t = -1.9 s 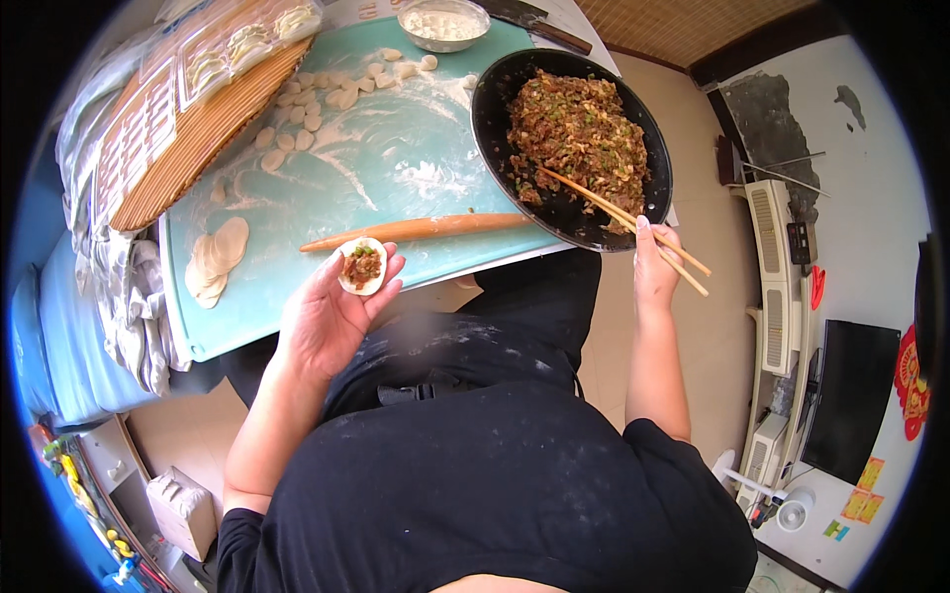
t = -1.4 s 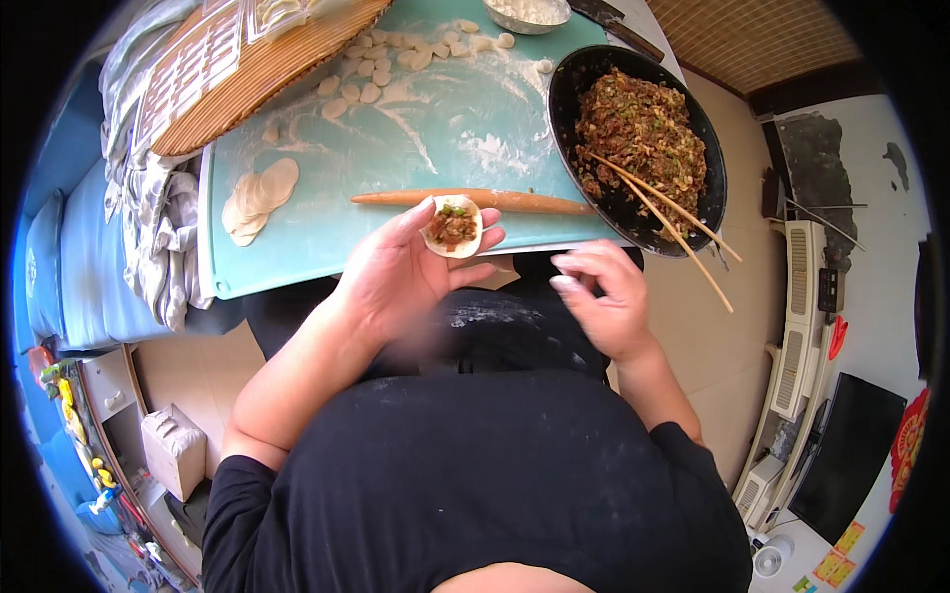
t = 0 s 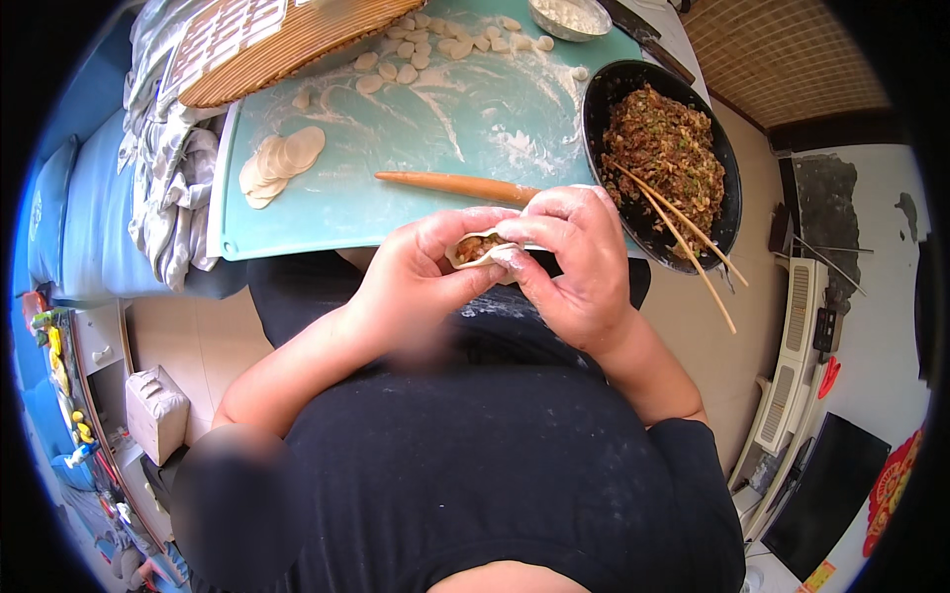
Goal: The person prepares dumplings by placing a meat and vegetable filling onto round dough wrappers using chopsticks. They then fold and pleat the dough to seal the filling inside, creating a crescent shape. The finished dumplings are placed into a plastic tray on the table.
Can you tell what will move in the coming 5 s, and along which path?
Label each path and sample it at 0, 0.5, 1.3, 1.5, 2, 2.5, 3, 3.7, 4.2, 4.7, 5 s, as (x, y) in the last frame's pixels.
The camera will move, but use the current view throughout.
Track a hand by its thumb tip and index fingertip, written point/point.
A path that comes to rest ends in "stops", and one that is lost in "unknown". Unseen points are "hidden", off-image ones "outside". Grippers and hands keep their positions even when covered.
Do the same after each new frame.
left hand: (501, 276)/(505, 210) (496, 276)/(499, 180) (488, 267)/(493, 204) (485, 267)/(493, 205) (483, 263)/(489, 204) (481, 266)/(488, 212) (484, 266)/(491, 216) (474, 267)/(482, 180) (492, 272)/(496, 234) (492, 281)/(498, 248) (492, 282)/(497, 251)
right hand: (515, 255)/(516, 229) (515, 256)/(509, 235) (523, 258)/(518, 222) (520, 251)/(518, 226) (518, 243)/(518, 212) (514, 243)/(514, 226) (511, 238)/(508, 224) (498, 256)/(489, 234) (505, 242)/(502, 226) (500, 255)/(487, 223) (496, 256)/(484, 236)

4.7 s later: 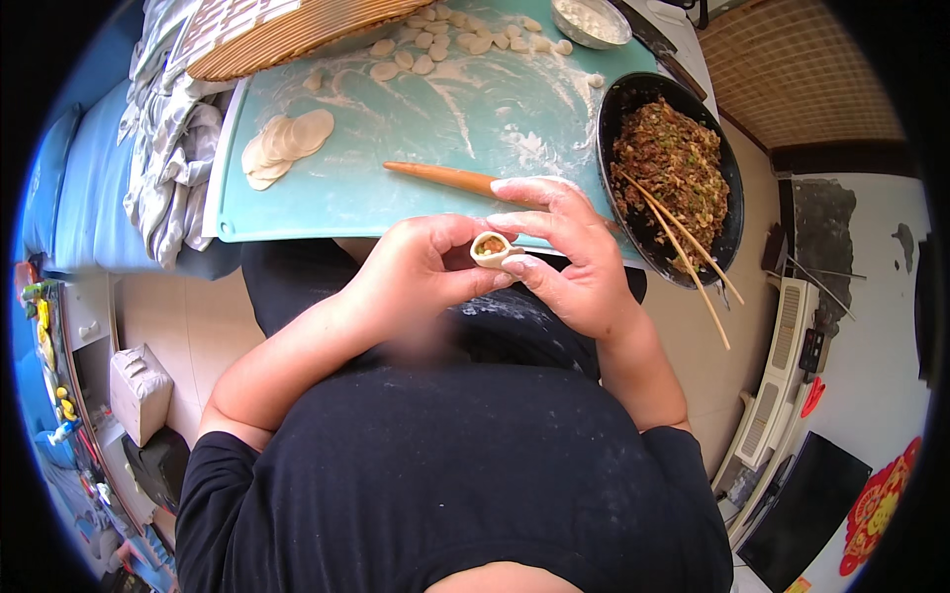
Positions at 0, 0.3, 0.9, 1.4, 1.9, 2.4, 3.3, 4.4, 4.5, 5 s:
dumpling wrapper with filling: (494, 252) (492, 254) (497, 245) (501, 248) (501, 250) (496, 244) (486, 223) (478, 215) stops
left hand: (501, 282)/(508, 250) (502, 283)/(508, 253) (502, 272)/(510, 244) (504, 267)/(512, 248) (506, 260)/(513, 254) (490, 250)/(508, 244) (479, 227)/(489, 205) (478, 223)/(481, 192) (478, 223)/(480, 191) (482, 233)/(480, 190)
right hand: (514, 258)/(504, 224) (509, 258)/(500, 236) (508, 242)/(500, 219) (508, 229)/(499, 214) (503, 224)/(497, 218) (529, 224)/(530, 235) (510, 236)/(517, 246) (506, 230)/(515, 243) (510, 232)/(517, 244) (527, 234)/(515, 236)

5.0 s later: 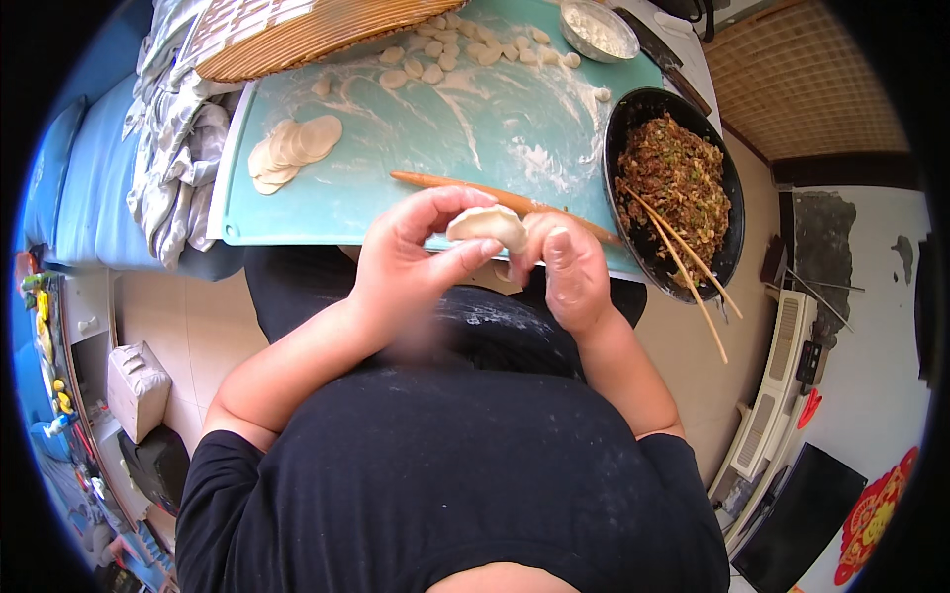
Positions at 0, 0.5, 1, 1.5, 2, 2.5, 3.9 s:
dumpling wrapper with filling: (487, 227) (514, 226) (507, 234) (508, 244) (514, 237) (503, 244) (499, 251)
left hand: (491, 248)/(489, 206) (478, 249)/(494, 217) (469, 239)/(475, 228) (475, 248)/(489, 231) (475, 240)/(484, 219) (475, 247)/(483, 232) (470, 238)/(481, 217)
right hand: (534, 250)/(521, 251) (537, 230)/(497, 202) (521, 234)/(487, 214) (518, 237)/(483, 232) (525, 232)/(500, 220) (514, 241)/(488, 231) (510, 248)/(487, 236)

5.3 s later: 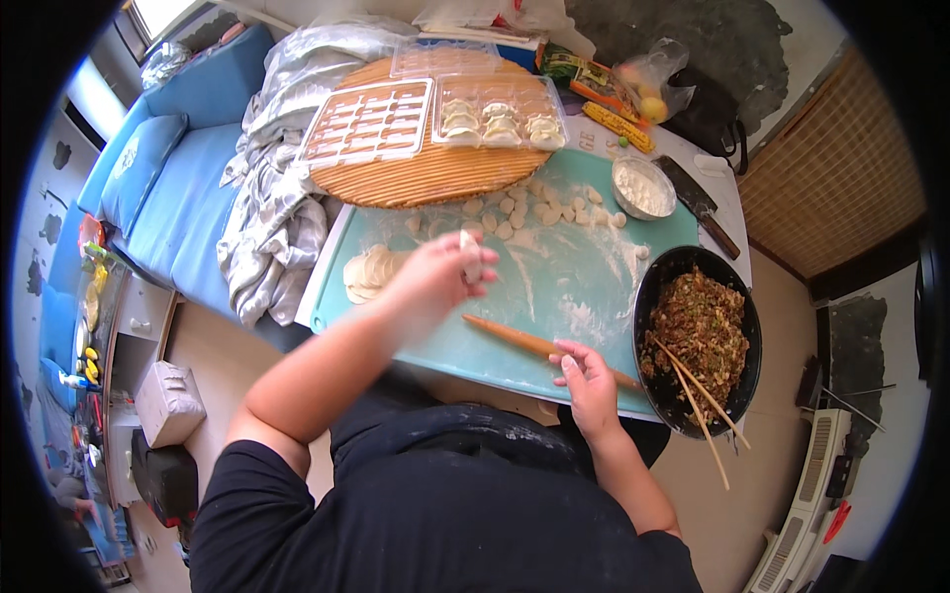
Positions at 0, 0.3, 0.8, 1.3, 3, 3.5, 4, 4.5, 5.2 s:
pair of wooden chopsticks: (702, 400) (702, 400) (702, 400) (702, 400) (706, 399) (725, 369) (710, 417) (712, 428) (701, 451)
dumpling wrapper with filling: (471, 256) (447, 99) (455, 98) (457, 99) hidden hidden hidden hidden hidden
dumpling wrapper with filling: hidden hidden hidden (411, 270) (549, 340) (573, 361) (598, 380) (613, 376) (601, 373)
left hand: (475, 246)/(484, 238) (459, 104)/(450, 94) (448, 98)/(453, 86) (418, 251)/(418, 247) (552, 332)/(559, 325) (581, 364)/(586, 351) (603, 382)/(610, 371) (612, 366)/(626, 366) (586, 349)/(611, 362)
right hand: (563, 361)/(561, 344) (567, 369)/(559, 359) (589, 364)/(579, 358) (600, 372)/(592, 365) (747, 435)/(739, 436) (707, 346)/(700, 355) (704, 394)/(696, 394) (719, 416)/(707, 408) (700, 447)/(701, 438)

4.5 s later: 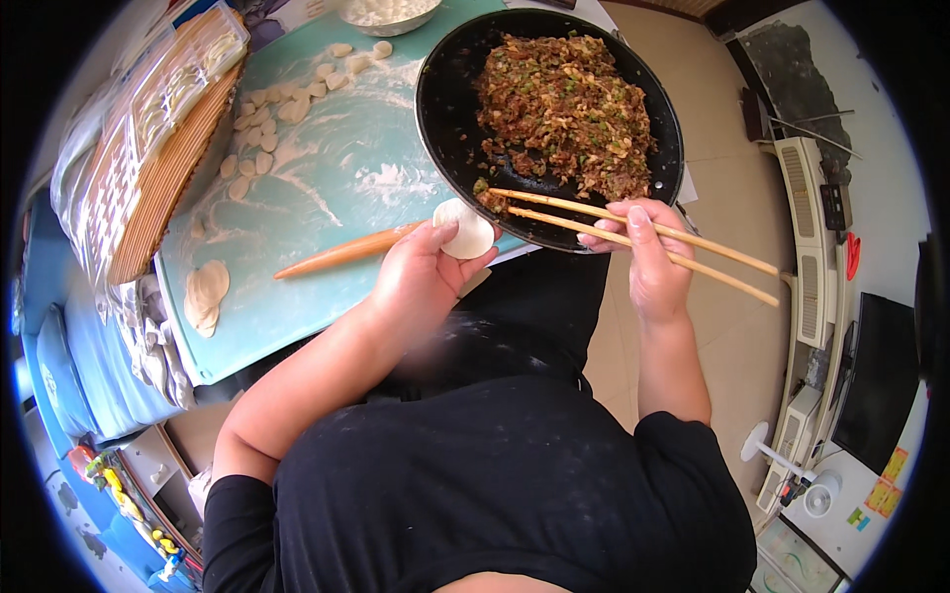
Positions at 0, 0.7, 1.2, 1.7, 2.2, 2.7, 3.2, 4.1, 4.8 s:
pair of wooden chopsticks: (635, 236) (595, 318) (628, 196) (634, 264) (531, 357) (537, 323) (502, 280) (279, 494) (438, 280)
dumpling wrapper with filling: (463, 228) (445, 234) (452, 241) (465, 236) (439, 235) (410, 249) (390, 263) (358, 260) (370, 283)
left hand: (449, 219)/(475, 205) (406, 221)/(453, 212) (422, 218)/(467, 217) (433, 214)/(479, 213) (399, 215)/(456, 210) (362, 223)/(428, 215) (337, 241)/(405, 225) (308, 245)/(366, 222) (325, 256)/(381, 251)
right hand: (638, 213)/(614, 208) (613, 289)/(607, 276) (603, 170)/(595, 172) (630, 230)/(615, 229) (604, 319)/(591, 298) (681, 272)/(636, 261) (643, 201)/(598, 211) (532, 397)/(524, 335) (578, 142)/(543, 178)

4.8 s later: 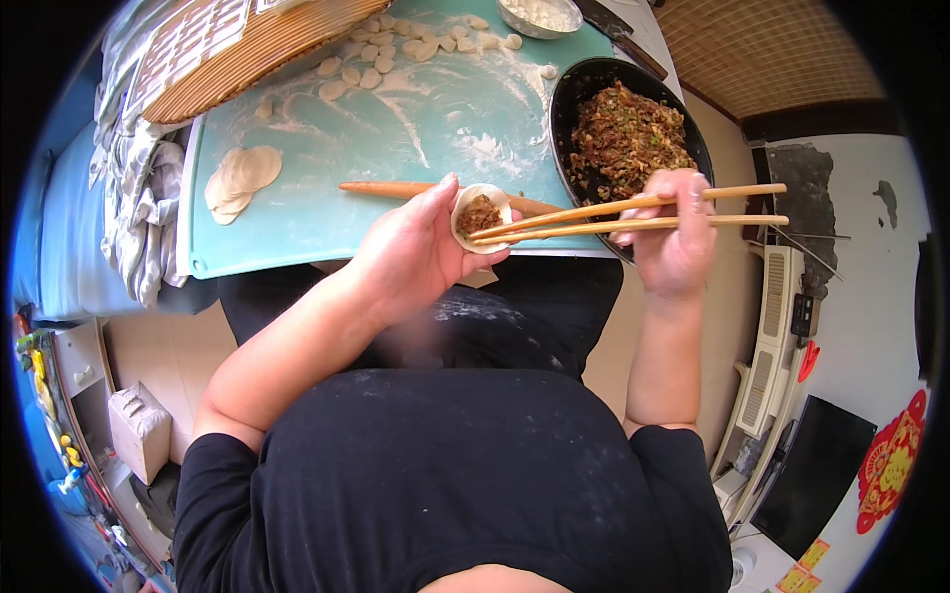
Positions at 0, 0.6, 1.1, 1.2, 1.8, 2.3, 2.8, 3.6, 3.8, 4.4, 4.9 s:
pair of wooden chopsticks: (629, 218) (617, 204) (622, 210) (625, 210) (679, 223) (665, 231) stops
dumpling wrapper with filling: (481, 218) (478, 218) (478, 224) (478, 224) (454, 213) (470, 216) (479, 236) (482, 253) (475, 264) (476, 274) (483, 260)
left hand: (451, 176)/(501, 195) (444, 175)/(497, 193) (449, 179)/(505, 202) (448, 179)/(504, 199) (434, 181)/(473, 195) (445, 182)/(490, 197) (459, 201)/(500, 212) (503, 282)/(514, 221) (500, 286)/(513, 224) (500, 298)/(514, 201) (490, 292)/(499, 232)
right hand: (696, 180)/(667, 192) (681, 173)/(653, 185) (678, 167)/(653, 185) (682, 169)/(655, 186) (689, 217)/(681, 222) (620, 278)/(609, 295) (505, 276)/(491, 262) (509, 263)/(518, 253) (512, 267)/(517, 253) (513, 276)/(513, 261) (532, 258)/(528, 238)

